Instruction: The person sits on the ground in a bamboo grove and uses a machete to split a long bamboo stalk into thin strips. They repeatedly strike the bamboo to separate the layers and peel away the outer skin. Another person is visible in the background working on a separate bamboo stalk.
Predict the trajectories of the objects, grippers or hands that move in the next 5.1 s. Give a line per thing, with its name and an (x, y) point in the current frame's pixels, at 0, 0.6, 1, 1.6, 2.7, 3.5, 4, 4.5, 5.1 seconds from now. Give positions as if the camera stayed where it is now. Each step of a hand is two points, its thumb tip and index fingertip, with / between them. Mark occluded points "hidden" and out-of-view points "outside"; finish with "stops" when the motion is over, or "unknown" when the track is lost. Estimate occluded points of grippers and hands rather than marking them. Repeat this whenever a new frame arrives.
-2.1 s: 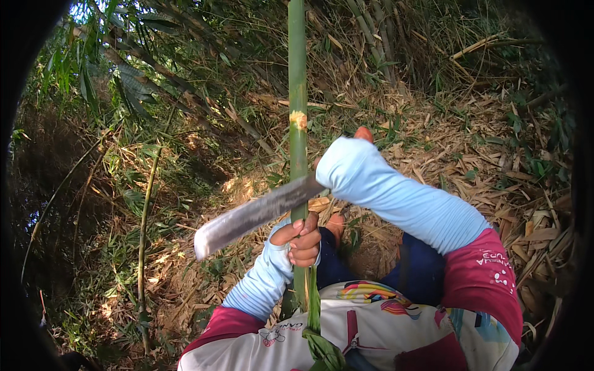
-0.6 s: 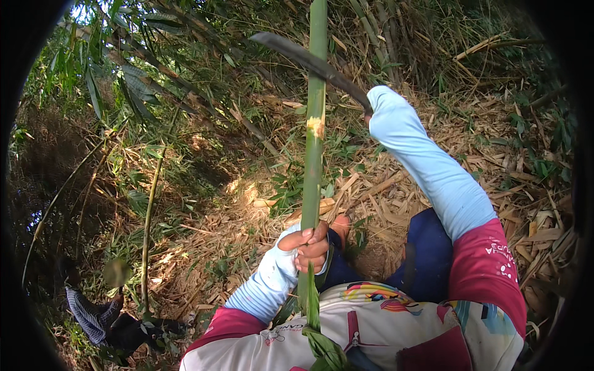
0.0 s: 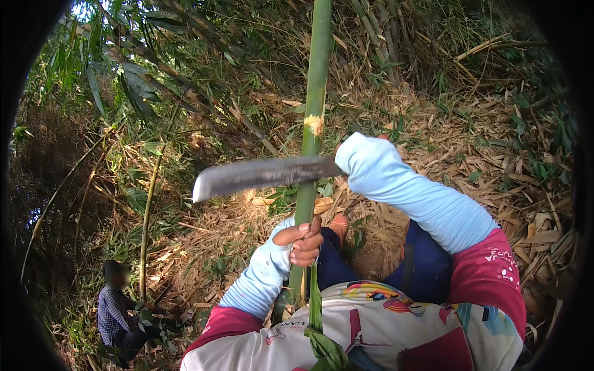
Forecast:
machete with orange handle: (292, 170) (294, 181) (410, 73) (391, 93) hidden (384, 91) (363, 121) (344, 136) (355, 128)
split bamboo strip: (311, 148) (306, 154) (265, 163) (229, 186) (296, 237) (307, 224) (298, 162) (350, 148) (356, 157)
left hand: (306, 223)/(303, 233) (302, 232)/(300, 242) (279, 210)/(277, 222) (244, 234)/(251, 240) (301, 276)/(292, 268) (311, 277)/(300, 270) (317, 239)/(300, 232) (340, 241)/(323, 231) (326, 253)/(321, 239)
right hand: (352, 162)/(350, 155) (356, 158)/(354, 151) (402, 102)/(405, 97) (379, 119)/(384, 113) (332, 140)/(339, 133) (367, 117)/(374, 113) (352, 147)/(359, 143) (343, 174)/(350, 169) (349, 165)/(353, 153)

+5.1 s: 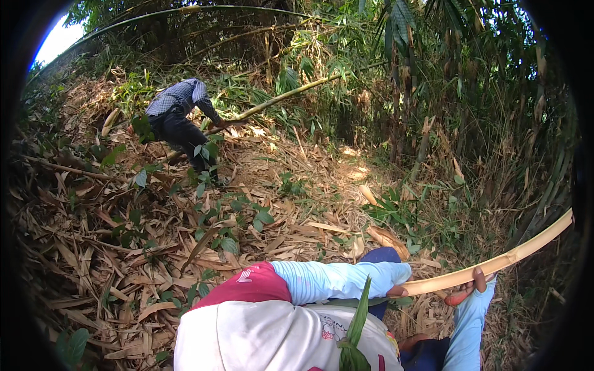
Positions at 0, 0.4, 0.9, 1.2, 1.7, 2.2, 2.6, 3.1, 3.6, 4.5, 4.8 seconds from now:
machete with orange handle: (501, 255) (483, 279) (483, 287) (484, 284) (490, 289) (481, 283) (471, 268) (458, 258) (465, 279) (485, 283) (487, 284)
split bamboo strip: (484, 269) (475, 268) (483, 268) (486, 267) (496, 272) (486, 266) (479, 248) (463, 237) (475, 259) (492, 266) (494, 266)
loose green bamboo leaf: (353, 302) (353, 302) (372, 291) (380, 296) (370, 251) (353, 249) (339, 246) stops
left hand: (402, 292)/(407, 279) (387, 286)/(403, 272) (394, 282)/(403, 261) (406, 278)/(406, 275) (362, 231)/(357, 231) (393, 256)/(394, 229) (402, 264)/(400, 257) (386, 260)/(382, 253) (394, 270)/(388, 265) (365, 293)/(373, 271) (366, 292)/(374, 271)
right hand: (478, 268)/(481, 263) (484, 264)/(488, 264) (496, 263)/(497, 264) (497, 261)/(498, 264) (504, 267)/(506, 268) (494, 261)/(494, 263) (484, 244)/(485, 244) (470, 233)/(470, 233) (476, 254)/(477, 253) (498, 263)/(499, 260) (502, 264)/(503, 259)

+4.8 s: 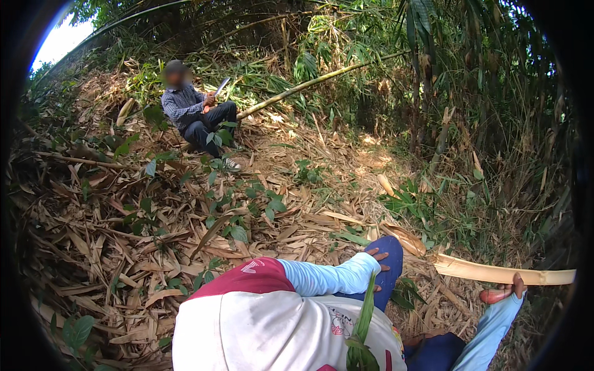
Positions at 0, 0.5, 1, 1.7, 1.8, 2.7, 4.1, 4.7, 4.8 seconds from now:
left hand: (376, 289)/(387, 267) (361, 310)/(379, 309) (390, 285)/(404, 270) (369, 224)/(361, 218) (382, 214)/(372, 208) (382, 283)/(388, 272) stops
right hand: (517, 274)/(518, 269) (514, 275)/(514, 270) (519, 279)/(519, 276) (515, 276)/(515, 273) (514, 278)/(514, 274) (510, 278)/(511, 273) (505, 277)/(506, 269) stops

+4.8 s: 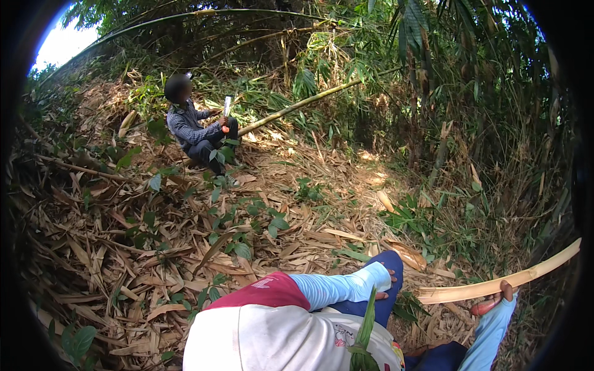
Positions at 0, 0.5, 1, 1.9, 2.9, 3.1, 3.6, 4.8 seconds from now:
machete with orange handle: (492, 303) (489, 305) (488, 304) (487, 304) (485, 297) (485, 293) (489, 300) (485, 303)
split bamboo strip: (505, 284) (504, 284) (502, 284) (501, 284) (508, 275) (508, 272) (510, 279) (503, 279)
left hand: (384, 295)/(389, 285) (384, 297)/(390, 286) (382, 297)/(392, 283) (383, 297)/(389, 287) (388, 287)/(393, 282) (395, 286)/(401, 281) (382, 292)/(391, 281) (372, 157)/(354, 131)

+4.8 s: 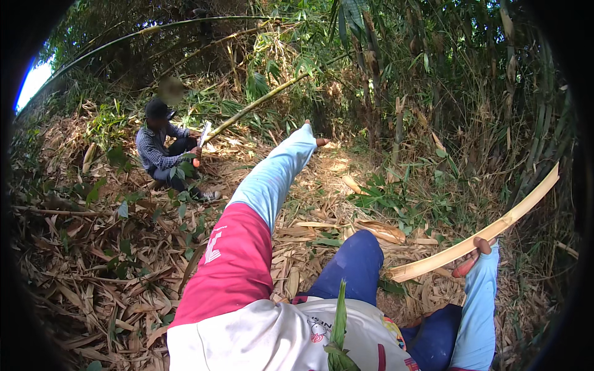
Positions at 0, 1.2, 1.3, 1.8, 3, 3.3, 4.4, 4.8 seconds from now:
machete with orange handle: (471, 262) (470, 262) (468, 260) (471, 263) (467, 262) (465, 265) (466, 242) (470, 240)
split bamboo strip: (484, 236) (484, 236) (482, 234) (485, 237) (478, 236) (476, 239) (478, 216) (470, 227)
left hand: (327, 143)/(306, 122) (317, 131)/(293, 110) (316, 130)/(293, 110) (315, 128)/(293, 105) (310, 133)/(292, 118) (316, 131)/(299, 113) (455, 342)/(495, 311) (464, 296)/(492, 282)
right hand: (479, 242)/(484, 232) (476, 242)/(481, 235) (474, 241)/(480, 232) (474, 244)/(479, 233) (471, 242)/(474, 232) (470, 244)/(477, 235) (450, 242)/(455, 237) (452, 241)/(453, 242)

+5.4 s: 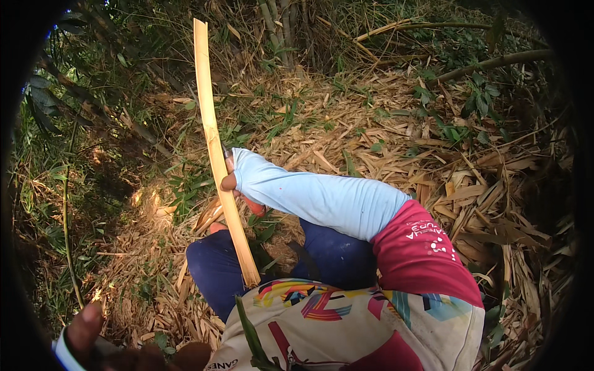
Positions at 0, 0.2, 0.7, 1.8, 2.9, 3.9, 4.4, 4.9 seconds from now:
machete with orange handle: (228, 158) (241, 149) (230, 151) (236, 158) (243, 147) (265, 147) (262, 149) (264, 154)
split bamboo strip: (215, 153) (228, 143) (217, 145) (223, 153) (231, 137) (264, 113) (259, 114) (259, 116)
left hand: (187, 357)/outside (151, 289)/(128, 246) (191, 285)/(172, 269) (228, 274)/(201, 255) (227, 270)/(203, 254) (221, 237)/(198, 222) unknown
right hand: (221, 184)/(230, 180) (232, 174)/(242, 174) (225, 184)/(233, 182) (228, 186)/(237, 184) (228, 175)/(231, 171) (253, 127)/(257, 123) (249, 132)/(252, 129) (248, 134)/(251, 132)

